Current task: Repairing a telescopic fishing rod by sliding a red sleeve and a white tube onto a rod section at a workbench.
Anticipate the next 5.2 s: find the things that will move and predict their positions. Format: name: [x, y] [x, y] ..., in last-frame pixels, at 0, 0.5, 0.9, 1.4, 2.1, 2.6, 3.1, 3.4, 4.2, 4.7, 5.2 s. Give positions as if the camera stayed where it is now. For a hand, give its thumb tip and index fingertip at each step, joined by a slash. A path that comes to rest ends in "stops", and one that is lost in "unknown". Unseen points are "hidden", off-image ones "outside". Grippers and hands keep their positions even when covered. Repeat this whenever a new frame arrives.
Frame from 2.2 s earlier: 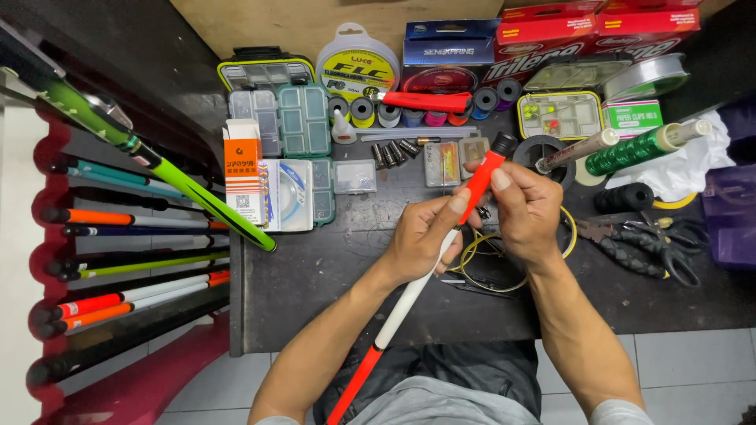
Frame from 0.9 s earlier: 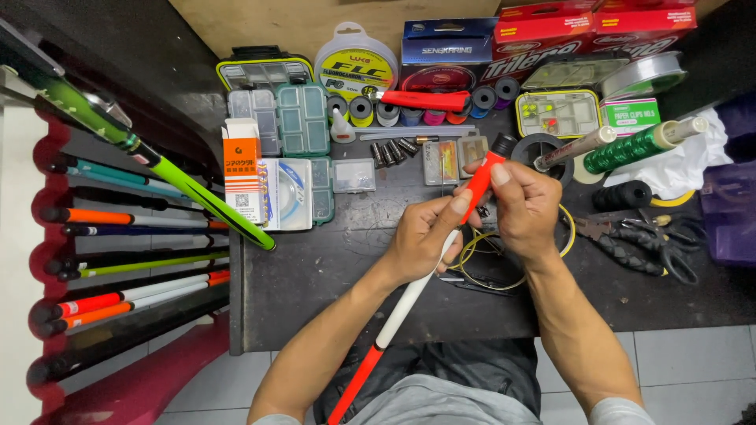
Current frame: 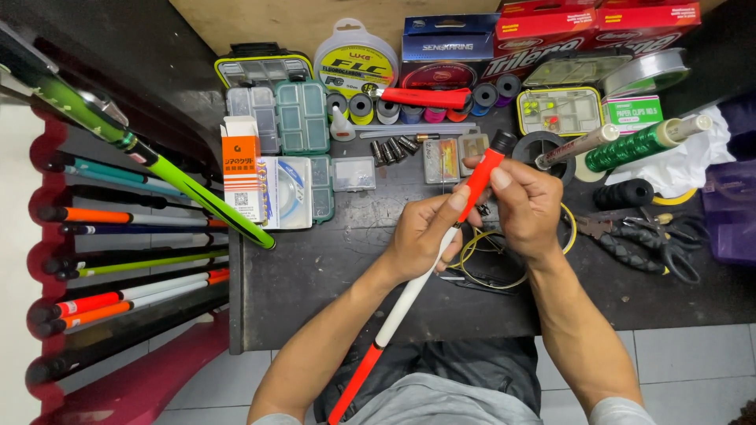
left hand: [461, 193]/[471, 232] [469, 195]/[467, 238] [465, 194]/[464, 240] [466, 196]/[470, 236] [468, 195]/[465, 240] [471, 200]/[471, 239] [470, 197]/[471, 238] [470, 198]/[472, 237] [469, 199]/[478, 227] [472, 206]/[465, 214] [475, 206]/[461, 211]
right hand: [503, 169]/[476, 161] [498, 171]/[477, 167] [497, 173]/[476, 166] [505, 171]/[473, 161] [508, 168]/[476, 162] [504, 165]/[474, 170] [507, 163]/[474, 167] [507, 163]/[474, 169] [523, 160]/[476, 156] [497, 168]/[486, 157] [493, 165]/[490, 163]

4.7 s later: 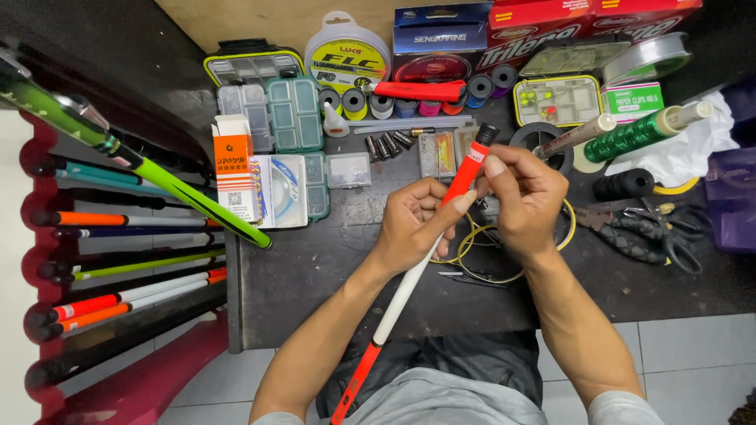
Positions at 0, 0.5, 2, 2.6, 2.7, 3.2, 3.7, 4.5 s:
left hand: [466, 201]/[460, 209] [469, 201]/[456, 206] [469, 200]/[455, 207] [471, 201]/[454, 206] stops
right hand: [492, 162]/[481, 150] [488, 159]/[485, 156] [496, 158]/[495, 159] [507, 148]/[507, 150] [499, 148]/[506, 146] [490, 158]/[516, 156] [443, 197]/[453, 208] [466, 180]/[465, 176]

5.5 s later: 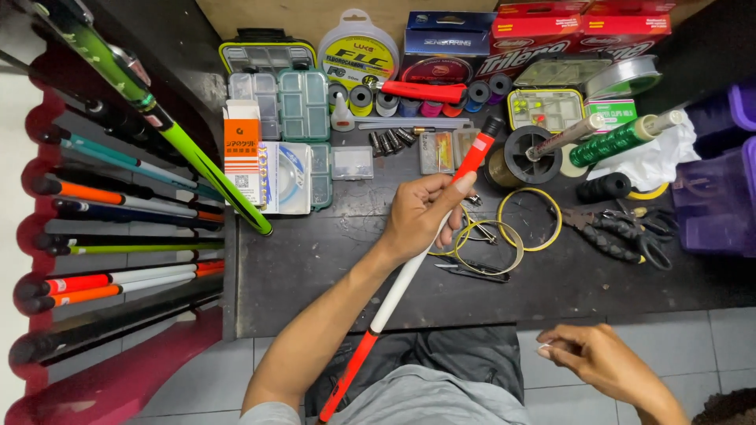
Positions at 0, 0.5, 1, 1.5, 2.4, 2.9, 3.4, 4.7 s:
left hand: [469, 181]/[474, 203] [465, 178]/[480, 196] [464, 182]/[474, 189] [460, 180]/[466, 183] [466, 187]/[475, 183] [467, 188]/[476, 182] [469, 188]/[479, 182] [473, 190]/[483, 181]
right hand: [541, 351]/[541, 355] [564, 358]/[596, 369] [538, 303]/[543, 307] [487, 152]/[468, 140] [482, 160]/[466, 153] [485, 161]/[468, 152] [490, 160]/[471, 154] [496, 158]/[477, 161]

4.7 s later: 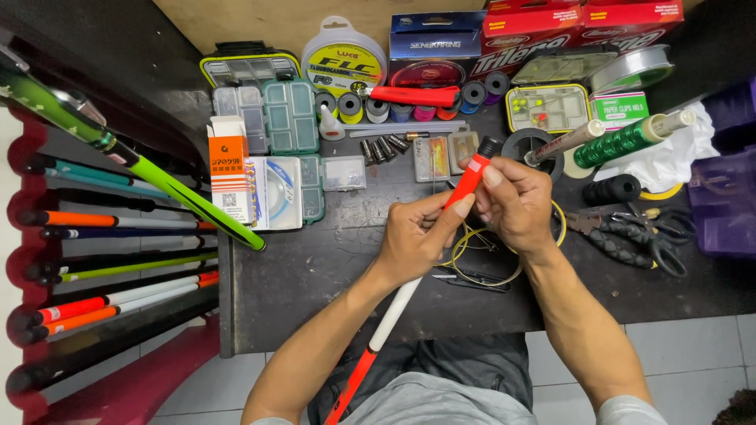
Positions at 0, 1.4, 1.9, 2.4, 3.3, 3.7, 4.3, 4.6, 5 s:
left hand: [465, 206]/[475, 195] [471, 213]/[467, 206] [472, 213]/[458, 199] [468, 206]/[466, 196] [469, 207]/[466, 196] [469, 207]/[465, 196] stops
right hand: [490, 169]/[470, 172] [488, 169]/[468, 181] [486, 174]/[476, 165] [485, 171]/[478, 165] [487, 172]/[484, 169] [490, 172]/[488, 168] [491, 174]/[489, 172] stops

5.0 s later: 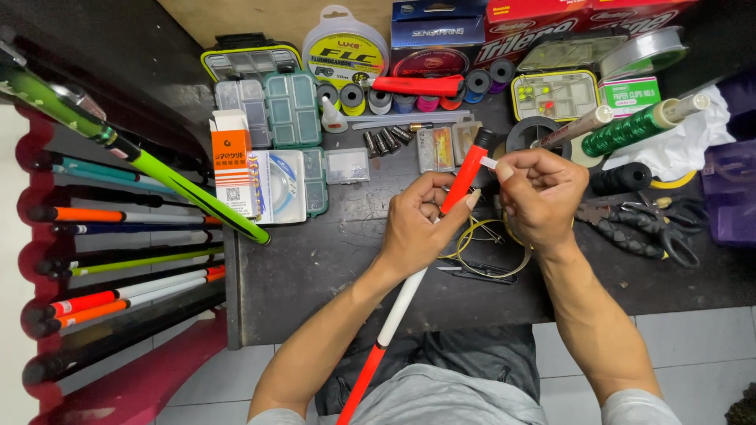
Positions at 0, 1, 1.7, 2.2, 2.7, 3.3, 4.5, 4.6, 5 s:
small white sticker label: [489, 163] [501, 163] [497, 164] [494, 166] [508, 178] hidden hidden hidden hidden
right hand: [498, 165]/[498, 165] [507, 160]/[506, 162] [492, 154]/[497, 161] [500, 160]/[499, 170] [509, 167]/[512, 180] [501, 165]/[507, 180] [512, 173]/[492, 199] [495, 175]/[483, 193] [528, 274]/[529, 265]

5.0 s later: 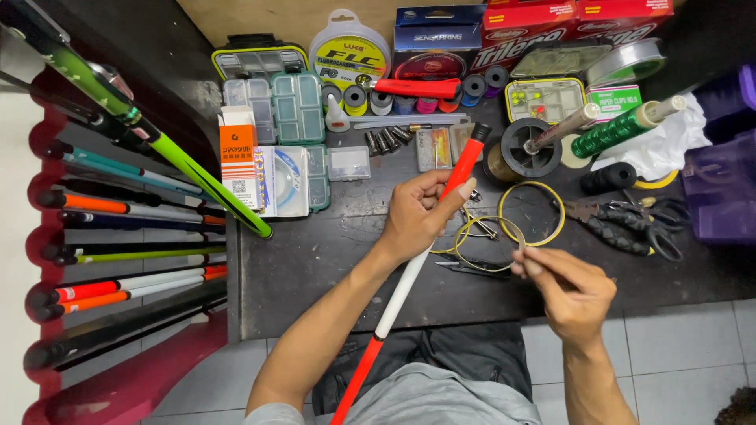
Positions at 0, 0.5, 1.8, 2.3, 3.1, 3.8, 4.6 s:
red and white telescopic fishing rod: [408, 275] [410, 275] [411, 276] [409, 276] [398, 276] [395, 275] [375, 263]
left hand: [471, 189]/[471, 182] [464, 184]/[466, 141] [473, 191]/[466, 157] [471, 190]/[465, 156] [459, 180]/[456, 170] [453, 177]/[454, 168] [410, 154]/[428, 152]
right hand: [524, 264]/[525, 255] [545, 332]/[551, 361] [556, 358]/[551, 365] [521, 360]/[544, 382] [471, 274]/[474, 264] [500, 250]/[500, 244] [414, 252]/[422, 246]

